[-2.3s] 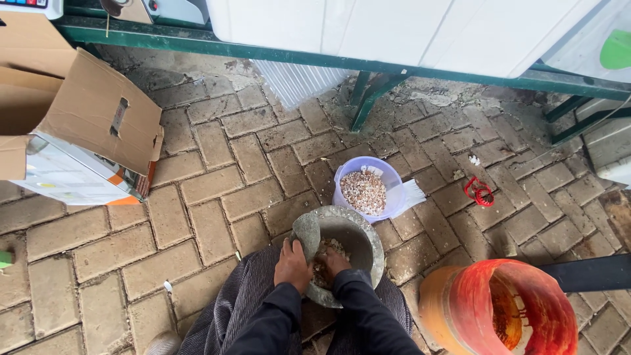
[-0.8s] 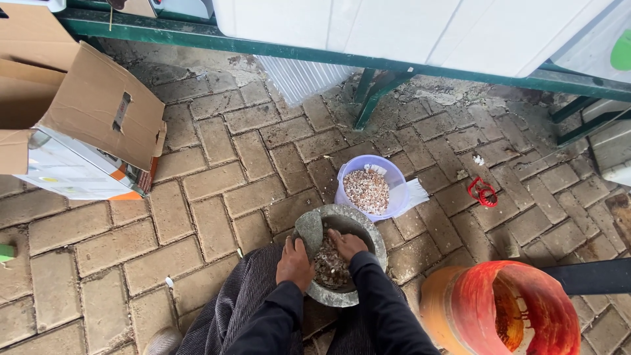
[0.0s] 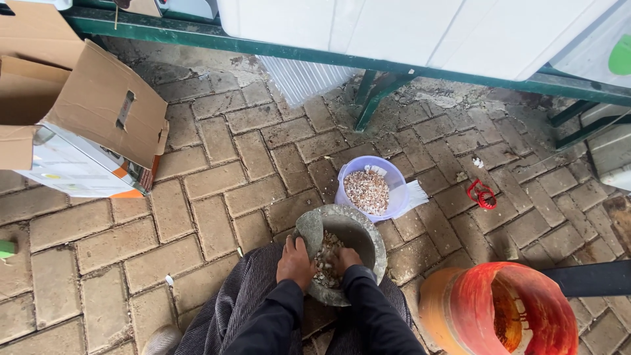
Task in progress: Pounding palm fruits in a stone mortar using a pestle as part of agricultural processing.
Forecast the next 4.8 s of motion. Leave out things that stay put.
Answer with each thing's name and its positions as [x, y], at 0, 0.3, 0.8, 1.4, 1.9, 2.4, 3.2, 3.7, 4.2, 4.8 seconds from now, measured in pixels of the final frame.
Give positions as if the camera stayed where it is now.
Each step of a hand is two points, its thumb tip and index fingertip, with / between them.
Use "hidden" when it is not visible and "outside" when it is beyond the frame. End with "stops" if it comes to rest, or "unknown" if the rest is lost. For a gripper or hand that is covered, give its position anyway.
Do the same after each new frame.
right hand: [326, 259]/[332, 255] [326, 230]/[328, 242] [323, 281]/[329, 262] [334, 241]/[339, 244] [319, 269]/[313, 250] [328, 239]/[339, 249] [328, 263]/[327, 256] [328, 241]/[330, 237] [329, 259]/[324, 252] [327, 242]/[332, 240]

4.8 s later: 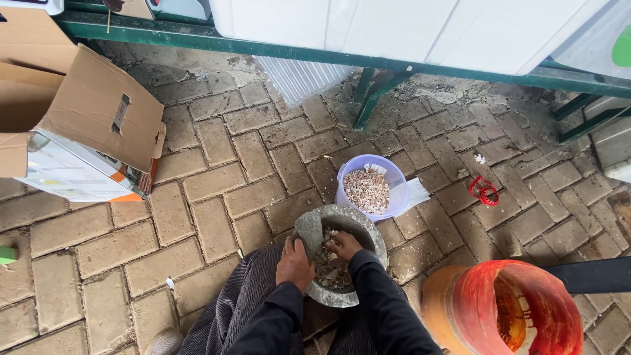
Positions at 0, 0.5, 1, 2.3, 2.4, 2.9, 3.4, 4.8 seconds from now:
right hand: [327, 244]/[332, 241] [328, 272]/[323, 258] [327, 233]/[330, 239] [334, 238]/[338, 248] [328, 243]/[331, 239] [327, 262]/[325, 251] [333, 238]/[341, 242] [330, 247]/[334, 241]

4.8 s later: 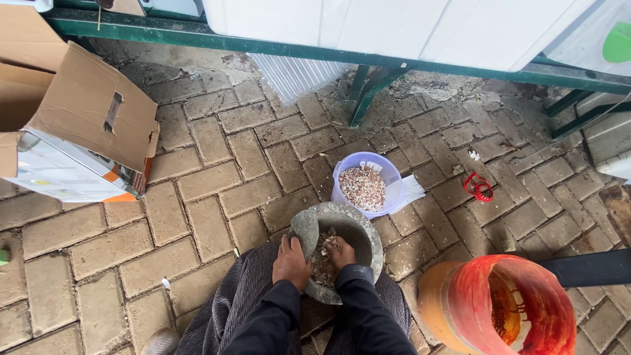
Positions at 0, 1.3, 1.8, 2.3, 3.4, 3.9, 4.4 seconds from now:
right hand: [327, 244]/[331, 238] [321, 261]/[325, 243] [327, 243]/[327, 241] [329, 243]/[333, 242] [331, 236]/[331, 245] [315, 275]/[309, 255] [321, 248]/[328, 248]

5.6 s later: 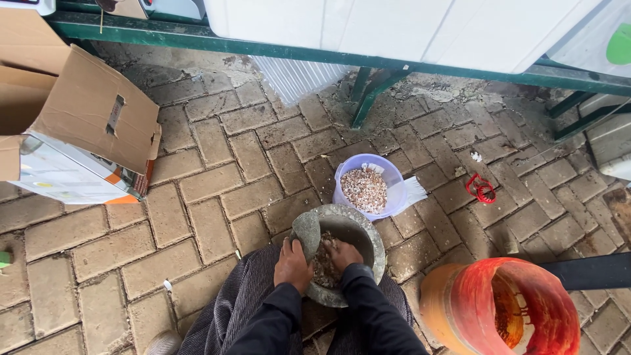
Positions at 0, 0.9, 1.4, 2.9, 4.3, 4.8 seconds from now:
right hand: [327, 244]/[333, 248] [326, 261]/[323, 247] [319, 249]/[322, 237] [320, 283]/[321, 256] [327, 250]/[333, 247] [318, 268]/[314, 258]

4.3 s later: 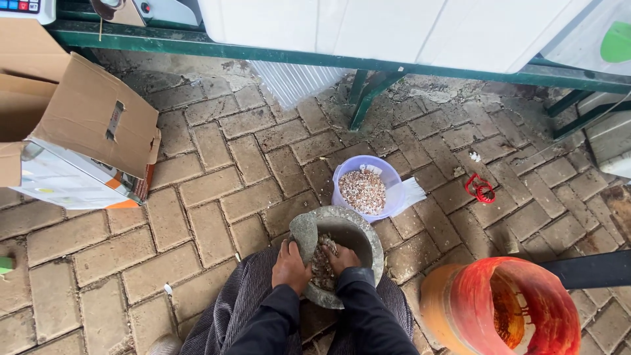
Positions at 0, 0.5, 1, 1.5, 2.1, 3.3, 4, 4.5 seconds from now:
right hand: [325, 252]/[330, 249] [316, 270]/[312, 261] [324, 249]/[329, 252] [320, 270]/[316, 260] [329, 242]/[333, 253] [325, 243]/[323, 240] [324, 257]/[324, 247] [322, 260]/[330, 239]

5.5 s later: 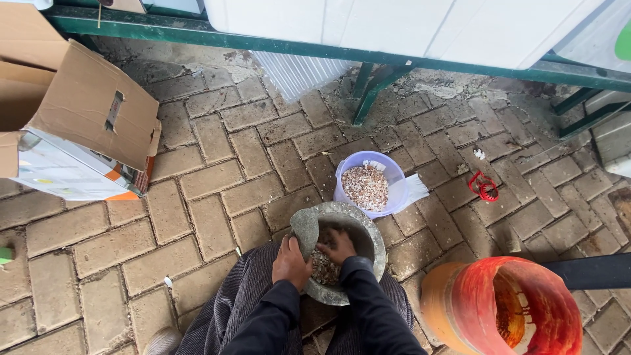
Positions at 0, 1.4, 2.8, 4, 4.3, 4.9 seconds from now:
right hand: [318, 245]/[330, 229] [321, 282]/[323, 251] [325, 241]/[336, 245] [316, 260]/[325, 236] [314, 273]/[319, 249] [331, 227]/[337, 237]

